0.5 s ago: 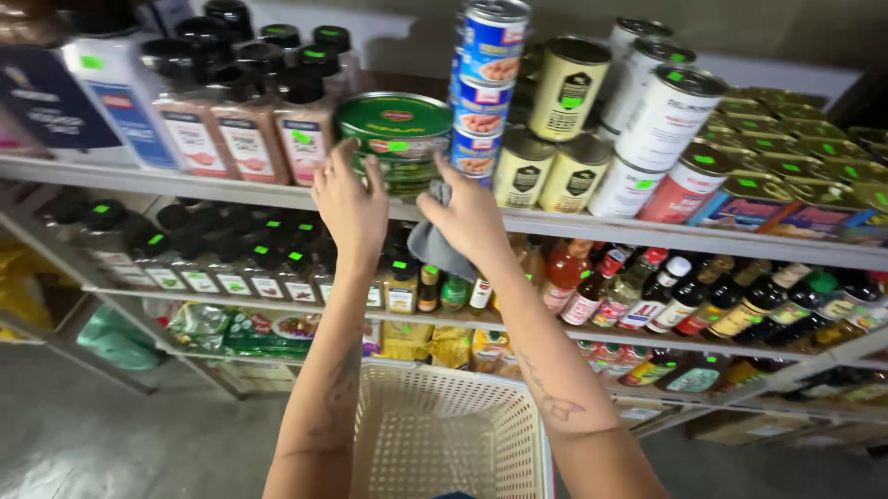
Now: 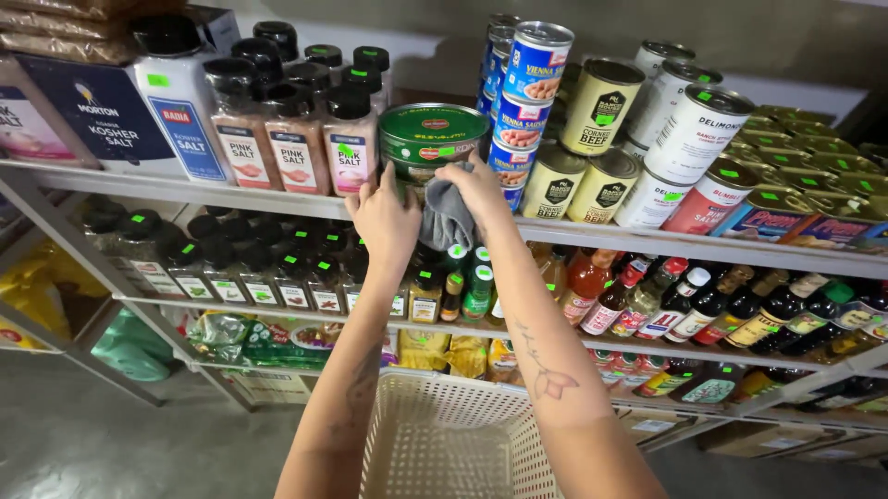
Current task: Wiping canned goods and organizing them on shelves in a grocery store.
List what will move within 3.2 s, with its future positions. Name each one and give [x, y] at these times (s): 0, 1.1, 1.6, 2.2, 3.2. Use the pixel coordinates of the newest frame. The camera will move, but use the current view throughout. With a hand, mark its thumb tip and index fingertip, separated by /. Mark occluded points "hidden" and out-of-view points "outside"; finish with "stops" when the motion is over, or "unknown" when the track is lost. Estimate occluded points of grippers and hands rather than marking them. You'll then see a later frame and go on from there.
gray cleaning cloth: [447, 216] [456, 207] [452, 203] [529, 159] [591, 239]
stack of blue Vienna sausage cans: [526, 111] [526, 111] [526, 111] [537, 105] [557, 206]
left hand: [411, 191]/[389, 165] [421, 194]/[396, 168] [420, 196]/[388, 169] [517, 191]/[480, 141] [561, 233]/[527, 200]
right hand: [426, 172]/[444, 153] [439, 167]/[458, 156] [433, 166]/[442, 153] [518, 107]/[608, 51] [618, 184]/[691, 177]

